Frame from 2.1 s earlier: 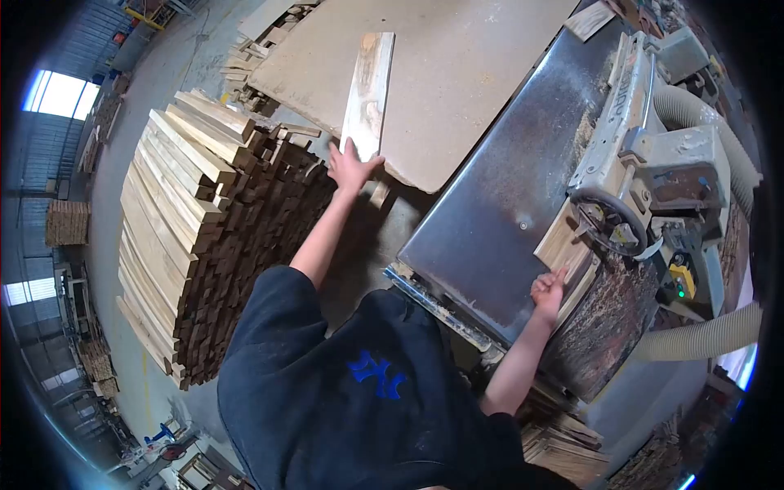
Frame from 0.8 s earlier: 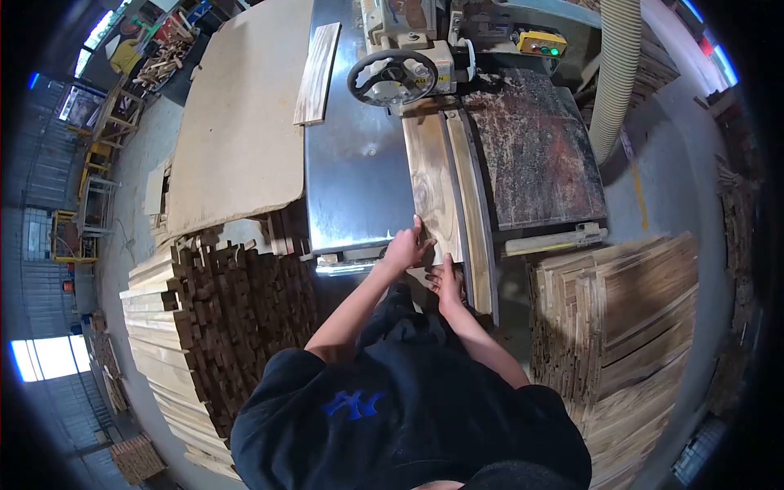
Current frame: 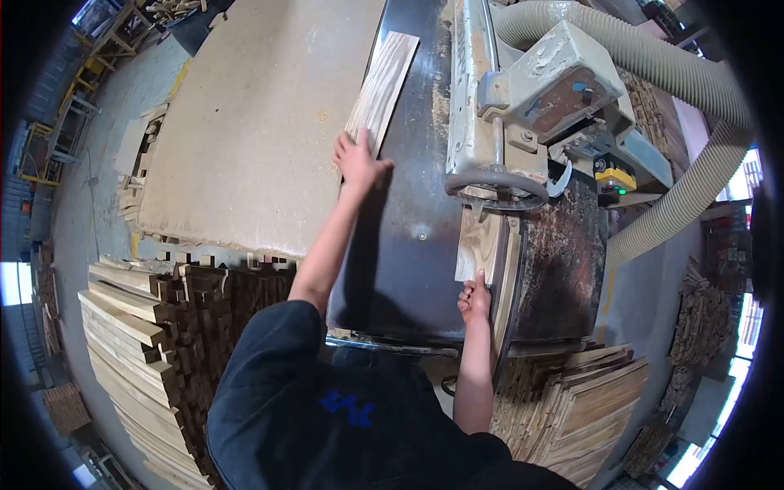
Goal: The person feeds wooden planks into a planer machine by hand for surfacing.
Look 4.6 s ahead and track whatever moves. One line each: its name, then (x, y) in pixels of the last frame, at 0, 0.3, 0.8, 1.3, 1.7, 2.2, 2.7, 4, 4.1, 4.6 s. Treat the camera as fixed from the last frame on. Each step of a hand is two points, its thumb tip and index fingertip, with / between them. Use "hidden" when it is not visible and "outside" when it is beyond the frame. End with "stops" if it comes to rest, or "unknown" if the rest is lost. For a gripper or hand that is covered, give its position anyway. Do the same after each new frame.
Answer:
pale streaked wooden plank: (382, 96) (377, 149) (429, 320) (479, 296) (477, 264) (481, 240) hidden hidden hidden hidden
yellowish wooden plank: hidden (400, 101) (400, 101) (400, 101) (400, 101) (393, 115) (415, 278) (469, 248) (470, 245) (475, 222)
tan wooden plank: hidden hidden hidden hidden hidden hidden hidden (388, 118) (390, 121) (371, 247)
left hand: (390, 162)/(373, 139) (349, 188)/(383, 188) (414, 375)/(408, 354) (460, 333)/(459, 310) (443, 246)/(441, 233) (415, 191)/(385, 158) (410, 373)/(415, 334) (422, 218)/(421, 187) (412, 197)/(399, 163) (365, 282)/(386, 274)
right hand: (484, 269)/(467, 284) (482, 242)/(467, 250) (412, 390)/(407, 385) (463, 346)/(447, 356) (471, 303)/(457, 316) (483, 255)/(474, 267) (431, 306)/(447, 295) (484, 285)/(472, 298) (489, 276)/(474, 288) (475, 244)/(465, 247)

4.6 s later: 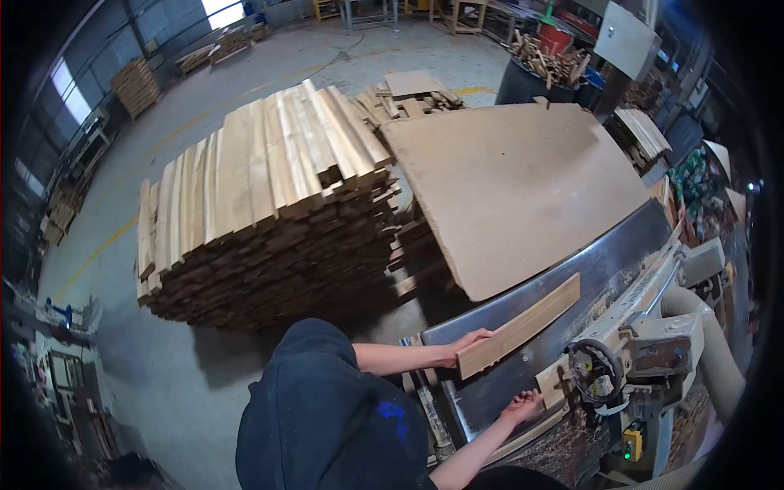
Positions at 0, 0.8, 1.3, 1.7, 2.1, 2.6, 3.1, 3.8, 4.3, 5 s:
tan wooden plank: (519, 326) (500, 426) (527, 411) (542, 401) (557, 394) hidden hidden hidden hidden hidden
narrow wooden strip: hidden (623, 343) (623, 343) (624, 308) (571, 359) (510, 450) (532, 440) (552, 397) (563, 397) hidden
narrow pale wooden strip: hidden hidden hidden hidden hidden (675, 285) (675, 285) (573, 232) (530, 353) (523, 443)
left hand: (494, 338)/(502, 349) (456, 445)/(468, 436) (520, 407)/(528, 400) (543, 321)/(554, 289) (494, 338)/(501, 348) (441, 440)/(463, 425) (497, 433)/(505, 419) (529, 263)/(530, 250) (476, 367)/(486, 357) (498, 438)/(515, 425)
right hand: (539, 394)/(531, 390) (436, 454)/(431, 443) (498, 424)/(481, 418) (525, 409)/(508, 405) (538, 389)/(522, 383) (429, 444)/(425, 438) (476, 436)/(462, 428) (529, 411)/(514, 407) (485, 391)/(474, 382) (460, 443)/(445, 430)

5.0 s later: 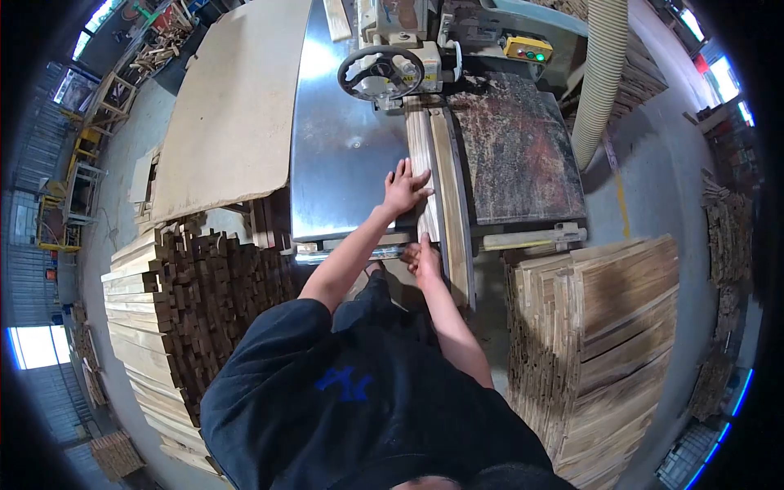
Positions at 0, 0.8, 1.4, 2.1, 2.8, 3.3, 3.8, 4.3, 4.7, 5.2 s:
narrow pale wooden strip: (421, 169) (407, 136) (399, 115) hidden hidden hidden hidden hidden hidden hidden
narrow yellowish plank: (336, 18) (285, 82) (305, 166) (424, 174) (405, 135) (411, 127) hidden hidden hidden hidden
bundle of wooden boards: (622, 282) (622, 282) (622, 282) (622, 282) (622, 282) (622, 282) (622, 282) (617, 304) (618, 304) (591, 308)
yellowish board with pale edge: hidden hidden hidden hidden hidden (619, 346) (619, 346) (619, 346) (621, 348) (592, 348)
wide brown board with pale edge: hidden hidden hidden hidden hidden (622, 276) (622, 276) (622, 276) (626, 278) (597, 276)
left hand: (433, 193)/(428, 172) (312, 128)/(299, 121) (340, 223)/(327, 201) (420, 218)/(406, 206) (353, 132)/(343, 116) (325, 137)/(316, 125) (474, 288)/(479, 278) (605, 274)/(600, 257) (602, 281)/(597, 261) (566, 244)/(554, 263)
right hand: (424, 235)/(407, 246) (423, 161)/(411, 175) (360, 213)/(354, 219) (426, 240)/(410, 252) (420, 164)/(411, 180) (388, 187)/(381, 200) (478, 417)/(473, 411) (571, 354)/(560, 337) (564, 356)/(556, 345) (540, 415)/(536, 386)

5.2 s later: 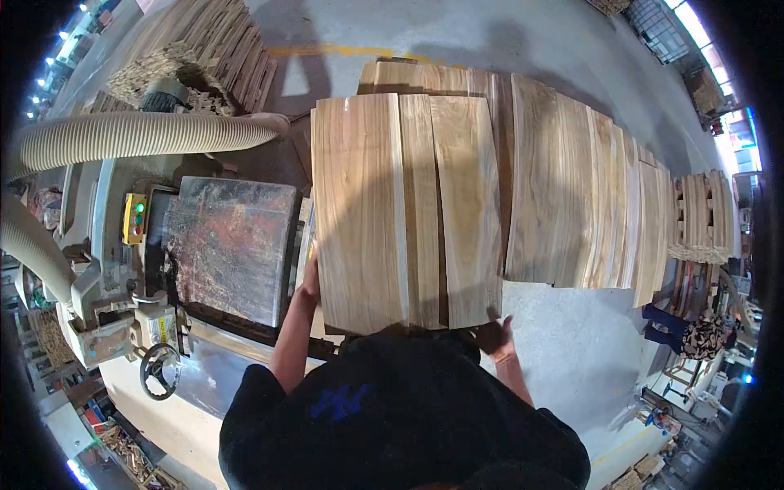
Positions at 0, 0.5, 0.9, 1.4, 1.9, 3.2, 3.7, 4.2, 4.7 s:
bundle of wooden boards: (409, 211) (407, 217) (398, 245) (398, 252) (338, 353) (210, 452) (219, 451) stops
yellowish board with pale edge: (468, 211) (465, 217) (460, 248) (460, 254) (402, 356) (193, 451) (211, 456) (243, 396) (229, 365)
wide brown board with pale edge: (361, 211) (364, 226) (360, 250) (357, 264) (312, 392) (207, 457) stops
left hand: (315, 241)/(342, 244) (314, 256)/(344, 251) (306, 267)/(332, 262) (316, 268)/(332, 254) (299, 431)/(302, 401) (209, 463)/(207, 466) (242, 440)/(231, 451) (281, 397)/(262, 403) (252, 367)/(237, 378)
right hand: (511, 313)/(478, 301) (504, 277)/(477, 265) (499, 298)/(464, 291) (489, 300)/(468, 278) (456, 375)/(422, 359) (235, 454)/(221, 446) (280, 450)/(272, 442) (307, 395)/(305, 392) (284, 371)/(297, 382)

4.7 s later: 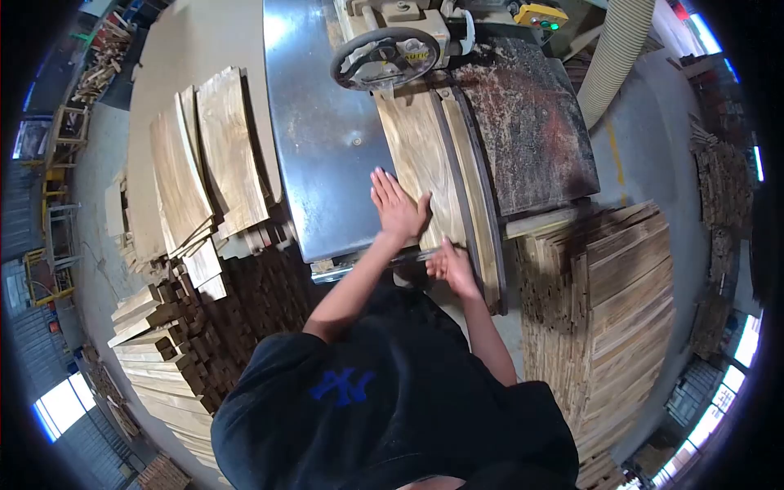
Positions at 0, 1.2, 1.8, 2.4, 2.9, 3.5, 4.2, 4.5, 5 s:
yellowish board with pale edge: (419, 165) (405, 106) hidden hidden hidden hidden hidden hidden hidden
wide brown board with pale edge: (180, 169) (220, 177) (266, 161) stops
left hand: (428, 195)/(386, 175) (256, 217)/(224, 224) (332, 320)/(324, 318) (363, 338)/(362, 336) (336, 151)/(332, 149) (388, 401)/(391, 399) (350, 369)/(357, 366) (349, 396)/(361, 393) (353, 405)/(364, 400)
right hand: (446, 238)/(433, 256) (405, 196)/(405, 204) (493, 363)/(492, 352) (529, 312)/(523, 305) (636, 446)/(636, 436) (703, 389)/(686, 387) (708, 421)/(718, 391) (591, 298)/(579, 298) (464, 312)/(466, 297)

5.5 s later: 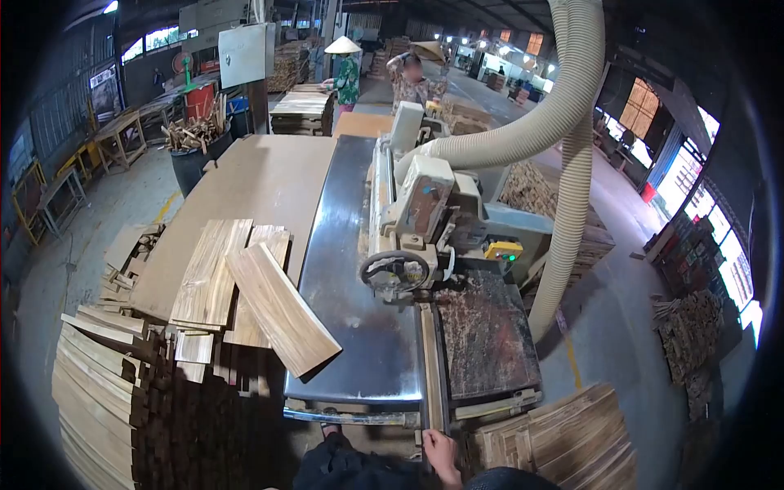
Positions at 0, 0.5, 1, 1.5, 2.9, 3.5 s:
left hand: outside outside (286, 487)/outside (307, 424)/(307, 427) outside (294, 487)/(292, 484)

